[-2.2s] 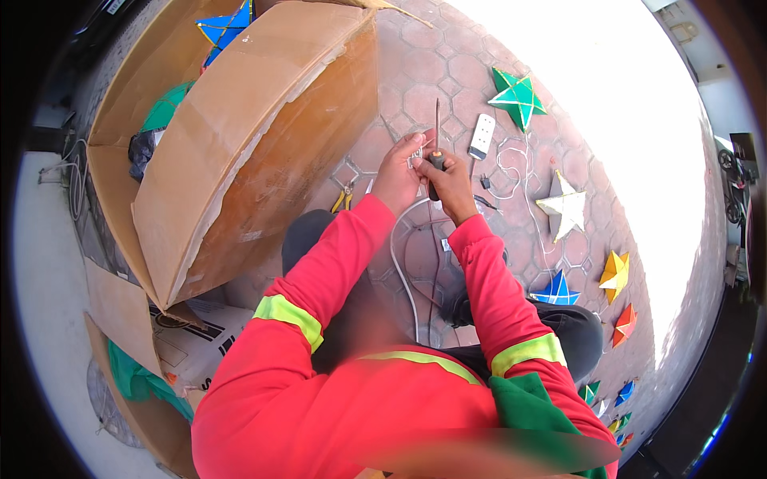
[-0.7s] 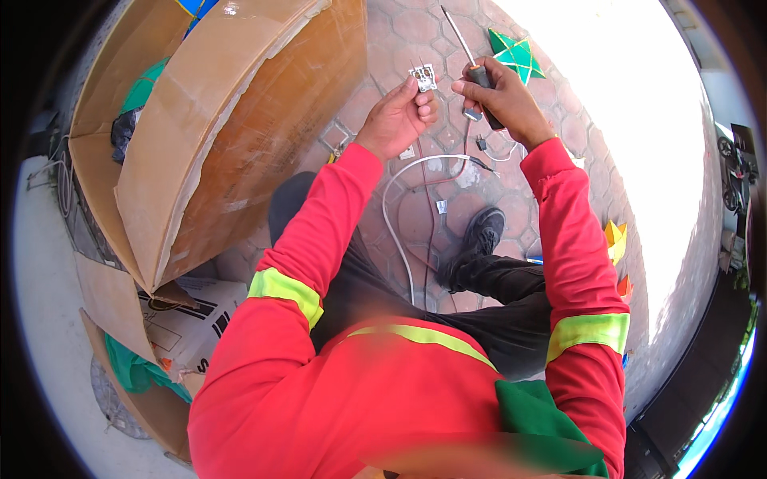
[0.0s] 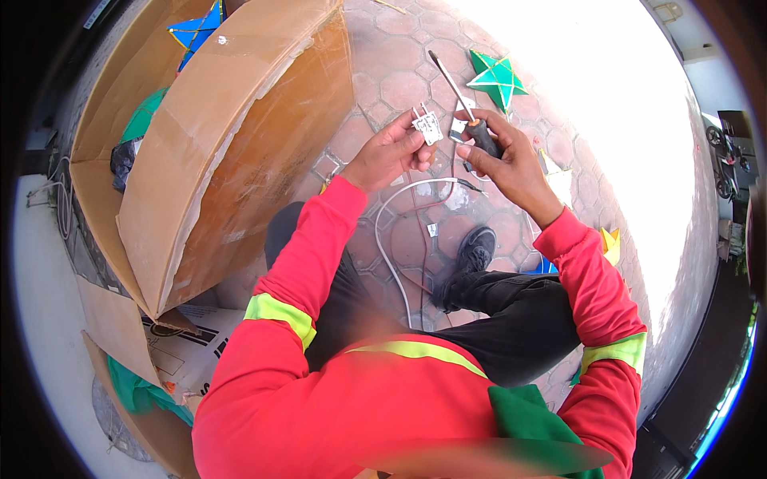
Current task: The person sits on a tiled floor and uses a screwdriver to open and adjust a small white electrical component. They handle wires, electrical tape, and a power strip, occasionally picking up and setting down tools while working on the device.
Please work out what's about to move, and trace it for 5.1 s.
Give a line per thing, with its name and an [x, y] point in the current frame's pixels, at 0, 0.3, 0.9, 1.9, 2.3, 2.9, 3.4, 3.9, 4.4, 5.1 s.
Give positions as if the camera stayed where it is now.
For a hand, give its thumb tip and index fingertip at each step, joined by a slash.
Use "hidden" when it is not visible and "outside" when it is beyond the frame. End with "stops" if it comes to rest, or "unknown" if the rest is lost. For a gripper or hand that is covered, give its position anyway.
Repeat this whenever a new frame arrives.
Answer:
small white electrical plug: [428, 127] [442, 140] [402, 110] [394, 110] [394, 109] [396, 111] [399, 113] [405, 119] [416, 121] [424, 127]
black and orange screwdriver: [473, 122] [461, 130] [495, 149] [490, 149] [485, 148] [490, 149] [486, 149] [488, 151] [498, 155] [505, 163]
left hand: [419, 132]/[436, 115] [438, 141]/[453, 127] [396, 119]/[419, 117] [395, 123]/[404, 102] [396, 123]/[404, 101] [399, 125]/[404, 99] [404, 128]/[406, 101] [409, 132]/[412, 107] [420, 133]/[423, 110] [427, 139]/[428, 116]
right hand: [462, 149]/[459, 120] [460, 155]/[460, 132] [505, 179]/[490, 146] [518, 163]/[506, 146] [515, 164]/[501, 148] [517, 165]/[503, 151] [514, 163]/[499, 144] [506, 170]/[499, 151] [519, 172]/[516, 153] [524, 184]/[520, 163]

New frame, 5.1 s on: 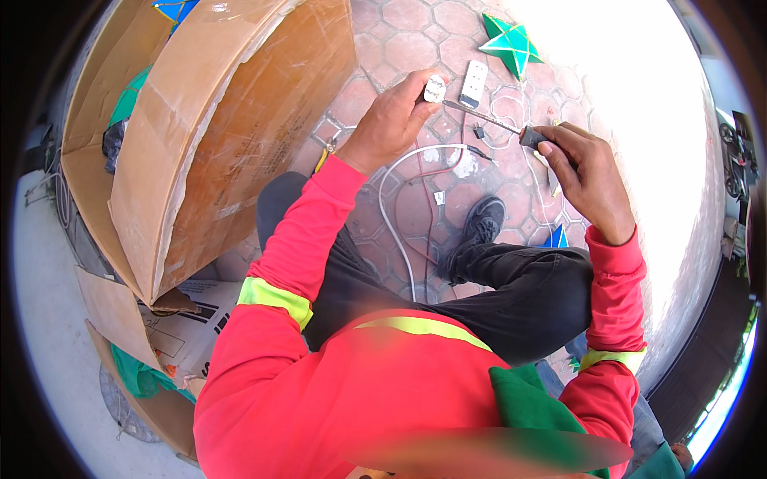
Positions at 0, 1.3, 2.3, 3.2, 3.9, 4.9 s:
small white electrical plug: [434, 90] [432, 86] [433, 87] [440, 90] [434, 77] [411, 57]
black and orange screwdriver: [524, 134] [520, 135] [518, 133] [543, 125] [465, 44] [455, 64]
left hand: [437, 103]/[439, 77] [434, 101]/[439, 78] [434, 97]/[442, 71] [444, 102]/[450, 76] [432, 89]/[437, 63] [406, 63]/[418, 48]
right hand: [544, 158]/[541, 136] [542, 158]/[532, 132] [544, 140]/[523, 130] [534, 148]/[533, 128] [450, 68]/[448, 57] [443, 85]/[441, 72]

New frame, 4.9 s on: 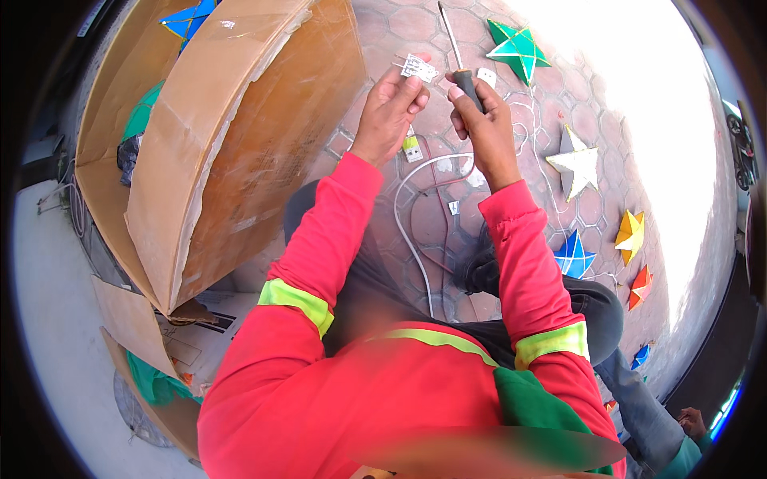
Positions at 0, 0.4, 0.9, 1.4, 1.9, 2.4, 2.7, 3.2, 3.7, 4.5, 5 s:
small white electrical plug: [418, 69] [389, 54] [392, 57] [396, 58] [403, 65] [419, 83] [418, 77] [421, 95] [330, 87] [329, 113] [358, 93]
black and orange screwdriver: [463, 74] [455, 127] [457, 128] [458, 129] [463, 129] [484, 132] [498, 110] [504, 130] [423, 147] [446, 104] [409, 91]
left hand: [414, 75]/[425, 60] [394, 66]/[397, 40] [396, 68]/[403, 42] [400, 71]/[407, 44] [403, 78]/[412, 51] [420, 94]/[421, 65] [417, 90]/[418, 68] [414, 109]/[420, 88] [335, 86]/[335, 65] [338, 119]/[339, 97] [363, 105]/[358, 77]
right hand: [451, 96]/[449, 83] [467, 146]/[458, 130] [467, 148]/[461, 129] [470, 151]/[465, 131] [473, 152]/[468, 135] [503, 144]/[493, 137] [517, 126]/[512, 105] [518, 142]/[507, 117] [435, 148]/[430, 146] [441, 111]/[448, 104] [393, 97]/[386, 98]

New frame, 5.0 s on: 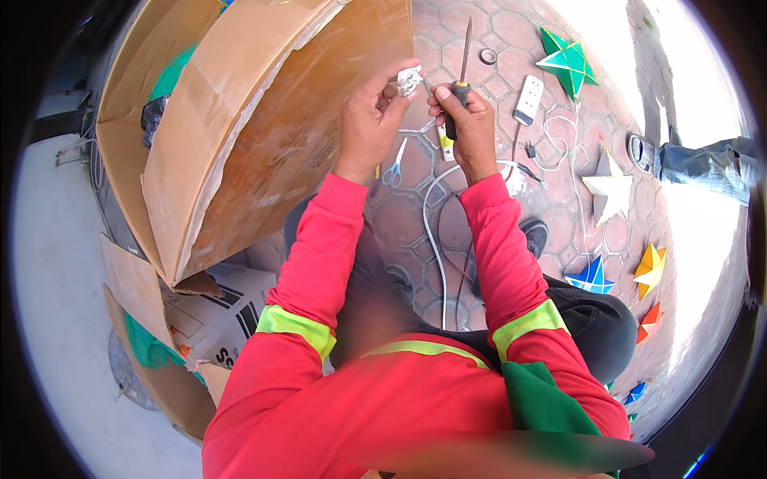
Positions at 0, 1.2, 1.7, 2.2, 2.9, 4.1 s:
small white electrical plug: [409, 80] [399, 69] [435, 185] [422, 176] stops
black and orange screwdriver: [461, 86] [467, 85] [490, 163] [485, 182] stops
roll of black electrical tape: [488, 56] [488, 56] [488, 56] [488, 56] [467, 58] [339, 111]
blue-handled scissors: [394, 168] [394, 168] [394, 168] [394, 168] [394, 168] [401, 152]
left hand: [411, 94]/[409, 63] [403, 80]/[404, 62] [437, 193]/[433, 185] [418, 188]/[417, 176] [406, 163]/[407, 152] [326, 90]/[369, 93]
right hand: [442, 91]/[435, 90] [455, 102]/[449, 90] [489, 159]/[498, 152] [476, 77]/[474, 67] [471, 77]/[465, 67] [386, 180]/[394, 169]

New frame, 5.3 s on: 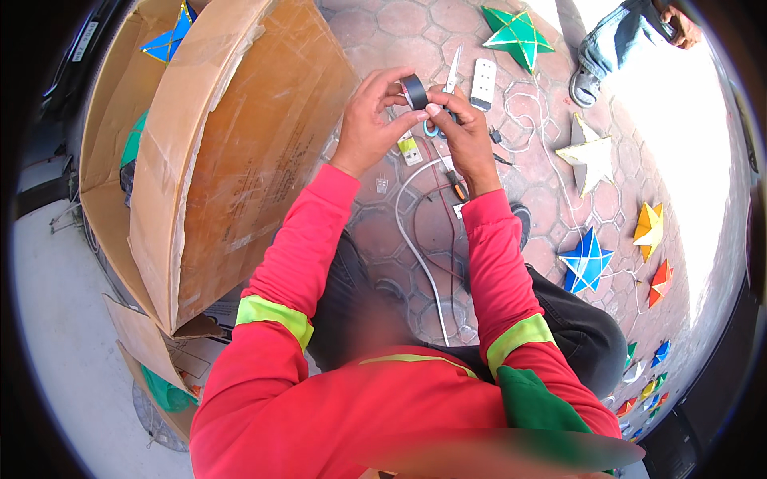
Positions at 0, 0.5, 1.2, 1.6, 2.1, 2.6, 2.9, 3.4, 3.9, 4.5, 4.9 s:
roll of black electrical tape: [413, 92] [413, 91] [417, 84] [421, 88] [420, 92] [428, 96] [431, 102] [431, 98] [435, 99] [465, 79] [526, 27]
blue-handled scissors: [448, 91] [441, 85] [449, 81] [451, 87] [447, 88] [454, 90] [455, 87] [456, 88] [463, 85] [493, 69] [557, 22]
left hand: [421, 113]/[413, 70] [412, 114]/[408, 71] [415, 103]/[417, 85] [417, 106]/[416, 92] [415, 109]/[414, 86] [423, 113]/[423, 87] [417, 107]/[420, 100] [415, 95]/[415, 90] [418, 87]/[422, 88] [430, 54]/[426, 55] outside
right hand: [427, 108]/[421, 101] [421, 107]/[416, 100] [422, 100]/[421, 93] [422, 104]/[425, 99] [420, 107]/[423, 102] [425, 106]/[430, 102] [427, 108]/[431, 102] [427, 118]/[434, 106] [436, 117]/[442, 103] [462, 91]/[474, 88] [509, 36]/[521, 35]

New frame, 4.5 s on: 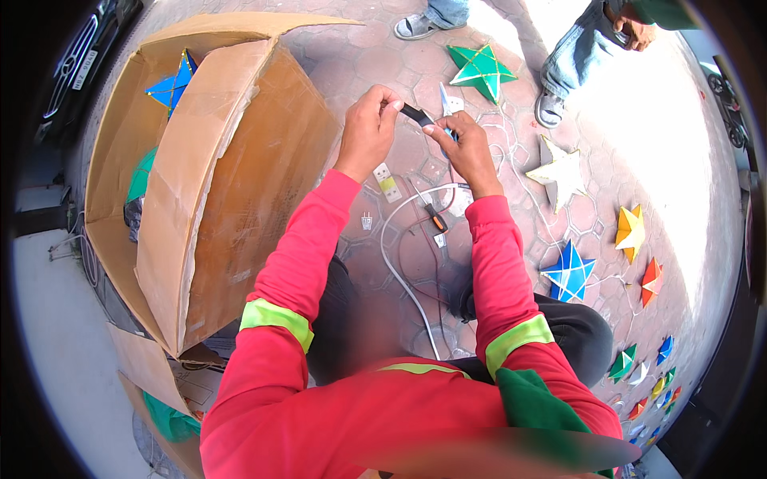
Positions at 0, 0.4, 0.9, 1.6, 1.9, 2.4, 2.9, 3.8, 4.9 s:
roll of black electrical tape: [425, 121] [469, 69] [488, 20] [444, 21] [428, 13] [406, 22] [428, 28] [424, 46] [325, 218]
blue-handled scissors: [446, 110] [483, 63] [506, 18] [462, 46] [445, 29] [476, 32] [446, 24] [497, 55] [405, 222]
left hand: [395, 102]/[393, 104] [442, 38]/[434, 38] outside outside [428, 14]/[417, 2] outside/[417, 18] [427, 6]/[432, 33] [426, 24]/[425, 53] [332, 231]/[328, 218]
right hand: [426, 131]/[436, 127] [460, 78]/[472, 74] [475, 28]/[485, 34] [439, 27]/[442, 42] [430, 27]/[424, 29] [469, 51]/[477, 23] [442, 52]/[458, 20] [496, 78]/[491, 54] [414, 227]/[411, 213]

